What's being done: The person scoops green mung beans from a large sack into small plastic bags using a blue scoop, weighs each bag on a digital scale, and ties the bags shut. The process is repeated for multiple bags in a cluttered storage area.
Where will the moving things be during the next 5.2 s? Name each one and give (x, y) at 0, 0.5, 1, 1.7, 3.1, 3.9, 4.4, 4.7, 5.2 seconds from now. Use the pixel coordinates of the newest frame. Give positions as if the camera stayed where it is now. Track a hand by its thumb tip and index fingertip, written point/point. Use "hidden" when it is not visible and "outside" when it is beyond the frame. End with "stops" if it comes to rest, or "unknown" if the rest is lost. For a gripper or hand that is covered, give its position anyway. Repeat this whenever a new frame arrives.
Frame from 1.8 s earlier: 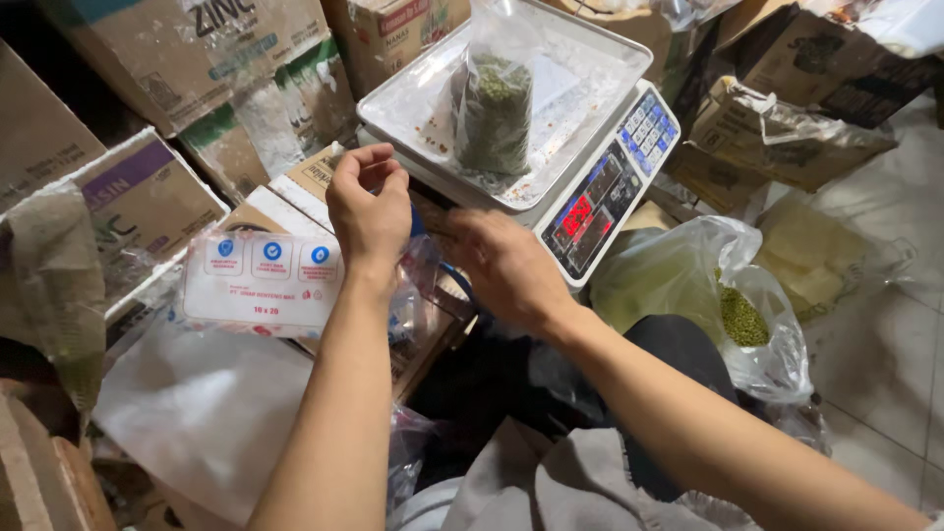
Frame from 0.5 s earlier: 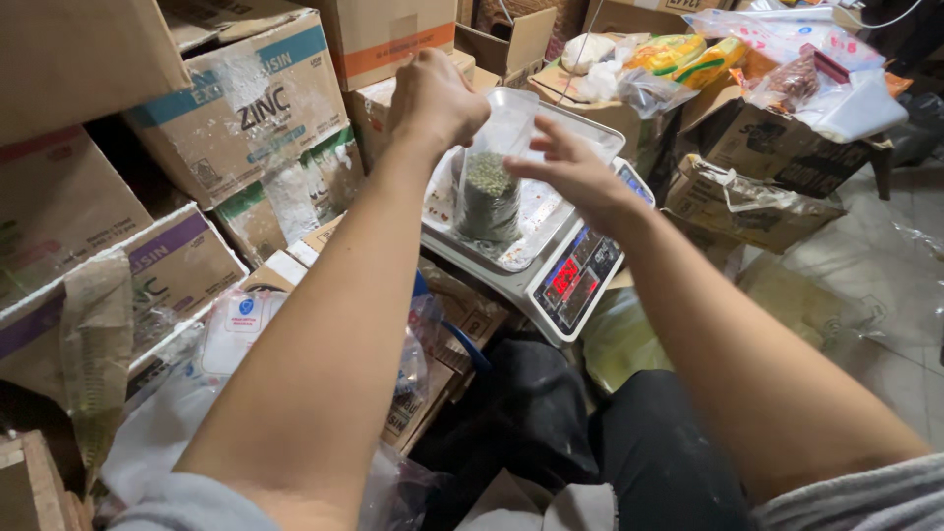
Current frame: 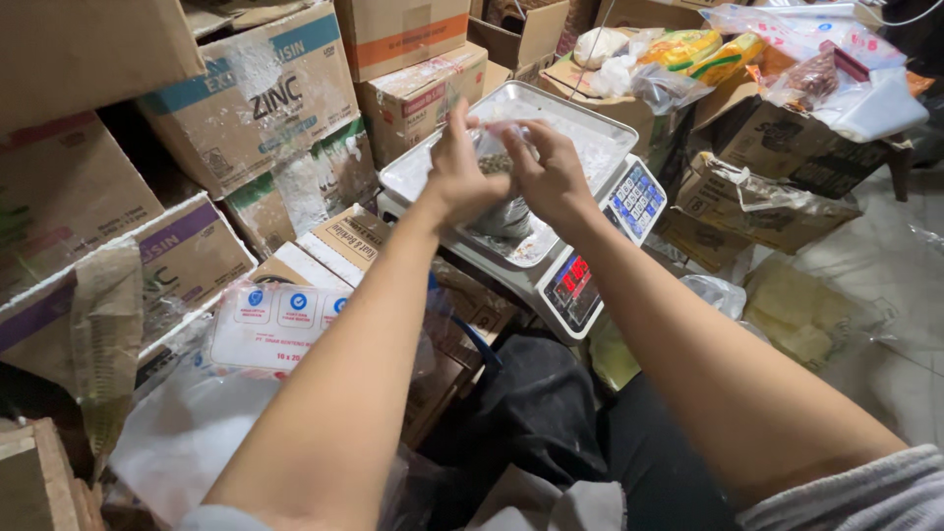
small filled bag of mung beans: (499, 189) (506, 190) (512, 199) (511, 220) (580, 326) (715, 339) (691, 266) (707, 291) (749, 350)
left hand: (508, 171)/(461, 94) (523, 165)/(511, 180) (522, 172)/(523, 167) (534, 193)/(540, 184) (665, 282)/(650, 301) (776, 246)/(772, 250) (659, 210)/(646, 219) (683, 248)/(661, 260) (777, 316)/(765, 317)
right hand: (507, 133)/(494, 133) (530, 82)/(535, 55) (502, 155)/(492, 153) (523, 180)/(497, 179) (687, 295)/(691, 295) (786, 267)/(742, 259) (622, 244)/(604, 241) (653, 290)/(646, 304) (785, 345)/(793, 345)

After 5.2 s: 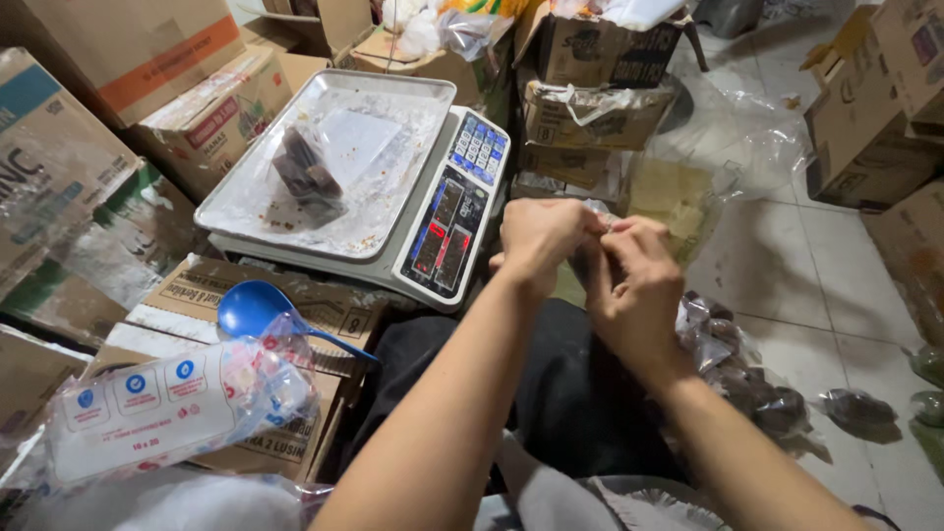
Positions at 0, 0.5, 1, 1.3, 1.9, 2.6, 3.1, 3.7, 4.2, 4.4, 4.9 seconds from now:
small filled bag of mung beans: (586, 258) (532, 333) (536, 374) (555, 390) (559, 396) (541, 396) (531, 421) (545, 400) (556, 383) stops
left hand: (589, 219)/(586, 222) (555, 285)/(553, 273) (526, 336)/(525, 326) (535, 348)/(542, 344) (542, 335)/(517, 299) (544, 352)/(531, 350) (552, 357)/(536, 347) (558, 333)/(541, 317) (571, 357)/(567, 340) (569, 371)/(568, 343) (571, 357)/(572, 350)
right hand: (594, 246)/(599, 243) (574, 266)/(568, 279) (549, 324)/(541, 318) (547, 336)/(552, 328) (566, 346)/(554, 339) (559, 360)/(558, 337) (562, 372)/(559, 362) (565, 355)/(563, 343) (575, 362)/(564, 367) (570, 347)/(572, 369) (583, 339)/(584, 358)

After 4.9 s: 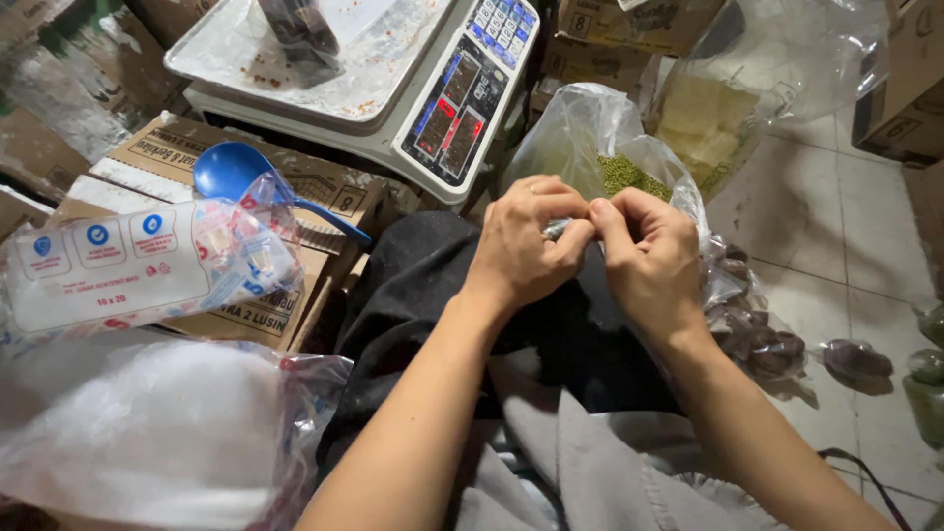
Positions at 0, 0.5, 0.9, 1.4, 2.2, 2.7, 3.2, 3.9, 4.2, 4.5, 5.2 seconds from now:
small filled bag of mung beans: (563, 243) (576, 244) (570, 242) (584, 243) (765, 315) (800, 394) outside outside outside hidden hidden
left hand: (585, 220)/(585, 216) (579, 238)/(583, 224) (575, 237)/(576, 225) (571, 224)/(570, 217) (793, 208)/(758, 214) (849, 334)/(824, 325) (894, 425)/(867, 405) (879, 409)/(852, 393) (856, 377)/(835, 364) (773, 294)/(755, 285) (406, 178)/(389, 154)
right hand: (600, 203)/(597, 226) (583, 212)/(587, 258) (584, 206)/(578, 246) (603, 191)/(596, 244) (753, 295)/(735, 279) (800, 393)/(783, 379) outside outside (936, 387)/(935, 378) (791, 308)/(785, 297) (485, 193)/(475, 184)

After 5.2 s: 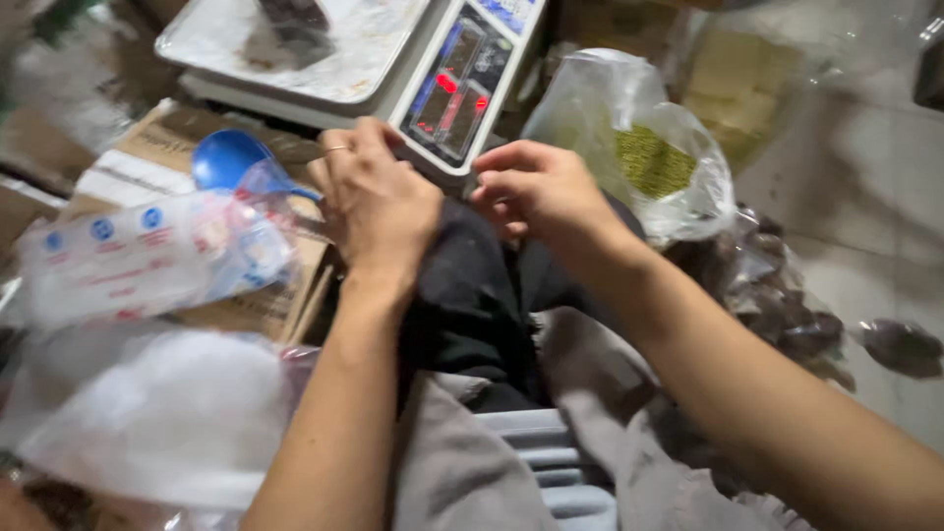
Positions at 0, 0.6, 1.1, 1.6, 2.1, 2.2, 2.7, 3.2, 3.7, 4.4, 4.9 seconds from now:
small clear plastic bag: hidden hidden hidden (263, 177) (364, 150) (373, 156) (367, 198) (415, 229) (432, 206) (450, 220) (453, 240)
left hand: (407, 165)/(388, 140) (235, 247)/(185, 230) (246, 244)/(179, 226) (243, 226)/(172, 216) (316, 185)/(319, 173) (327, 193)/(322, 180) (337, 162)/(309, 210) (416, 182)/(418, 204) (421, 205)/(390, 221) (413, 245)/(446, 212) (404, 244)/(436, 208)
right hand: (487, 180)/(478, 170) (269, 250)/(270, 240) (263, 248)/(277, 240) (322, 146)/(334, 119) (442, 141)/(438, 69) (468, 141)/(462, 82) (502, 167)/(524, 127) (412, 236)/(415, 187) (484, 210)/(449, 210) (489, 218)/(457, 197) (472, 222)/(455, 200)

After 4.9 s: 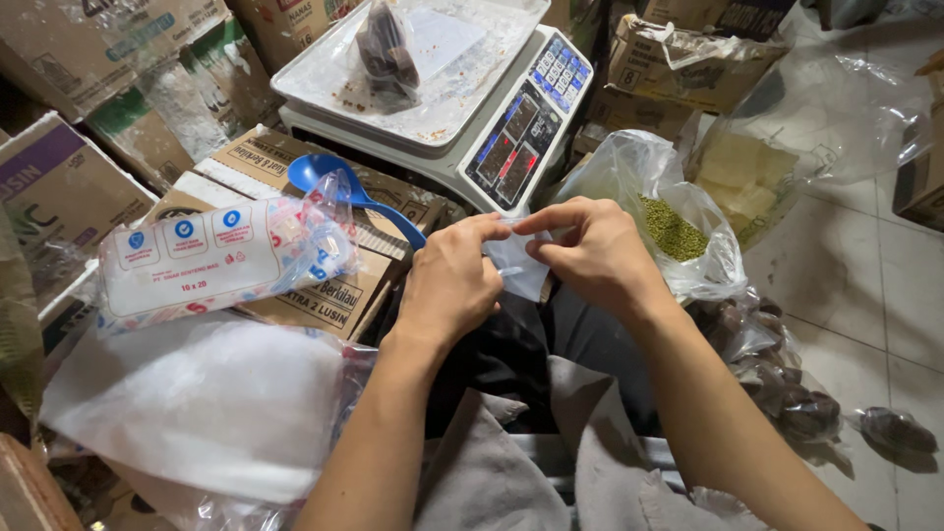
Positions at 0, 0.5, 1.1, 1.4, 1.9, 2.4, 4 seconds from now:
small clear plastic bag: (518, 263) (514, 266) (515, 260) (514, 248) (569, 174) (610, 127) hidden
left hand: (477, 260)/(505, 233) (483, 266)/(513, 233) (488, 269)/(507, 234) (484, 264)/(497, 229) (589, 193)/(544, 162) (678, 166)/(622, 112) (633, 121)/(603, 125)
right hand: (537, 249)/(521, 228) (535, 259)/(525, 234) (546, 244)/(539, 236) (607, 219)/(598, 207) (689, 227)/(692, 217) (628, 222)/(630, 230) (684, 203)/(721, 208)

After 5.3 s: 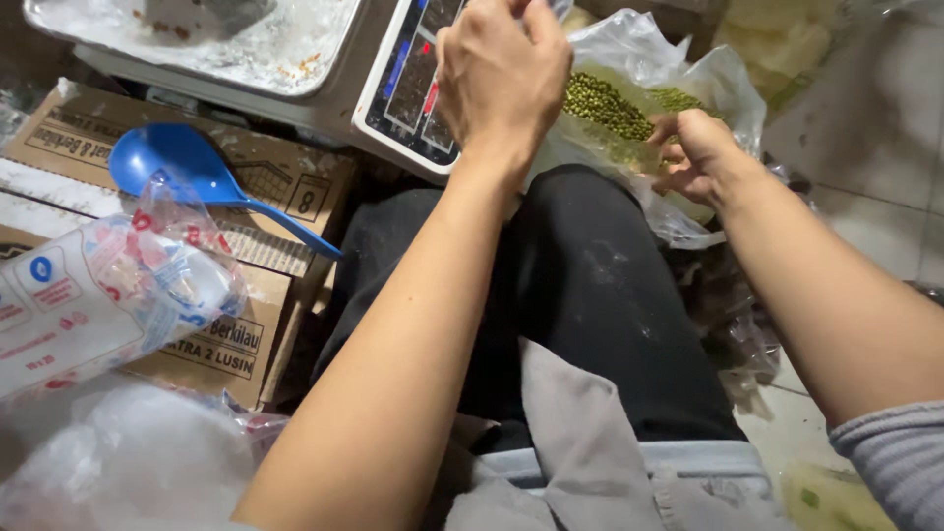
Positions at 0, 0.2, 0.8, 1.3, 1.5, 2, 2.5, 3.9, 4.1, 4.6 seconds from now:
small clear plastic bag: (553, 12) (559, 4) (636, 27) (576, 20) (586, 33) (586, 33) (589, 68) (666, 125) stops
translucent plastic scoop: (617, 121) (623, 124) (715, 108) (804, 55) (833, 51) (840, 63) (889, 40) (906, 27) (907, 23) (900, 22)
left hand: (527, 7)/(534, 16) (523, 13)/(529, 2) (611, 60)/(616, 4) (686, 92)/(668, 81) (713, 109)/(691, 96) (688, 116)/(672, 36) (698, 102)/(688, 15) (718, 95)/(711, 23) (719, 94)/(705, 36) (719, 93)/(708, 25)
right hand: (658, 138)/(652, 122) (678, 133)/(670, 117) (787, 116)/(773, 104) (909, 19)/(891, 13) outside (930, 7)/outside outside outside outside outside

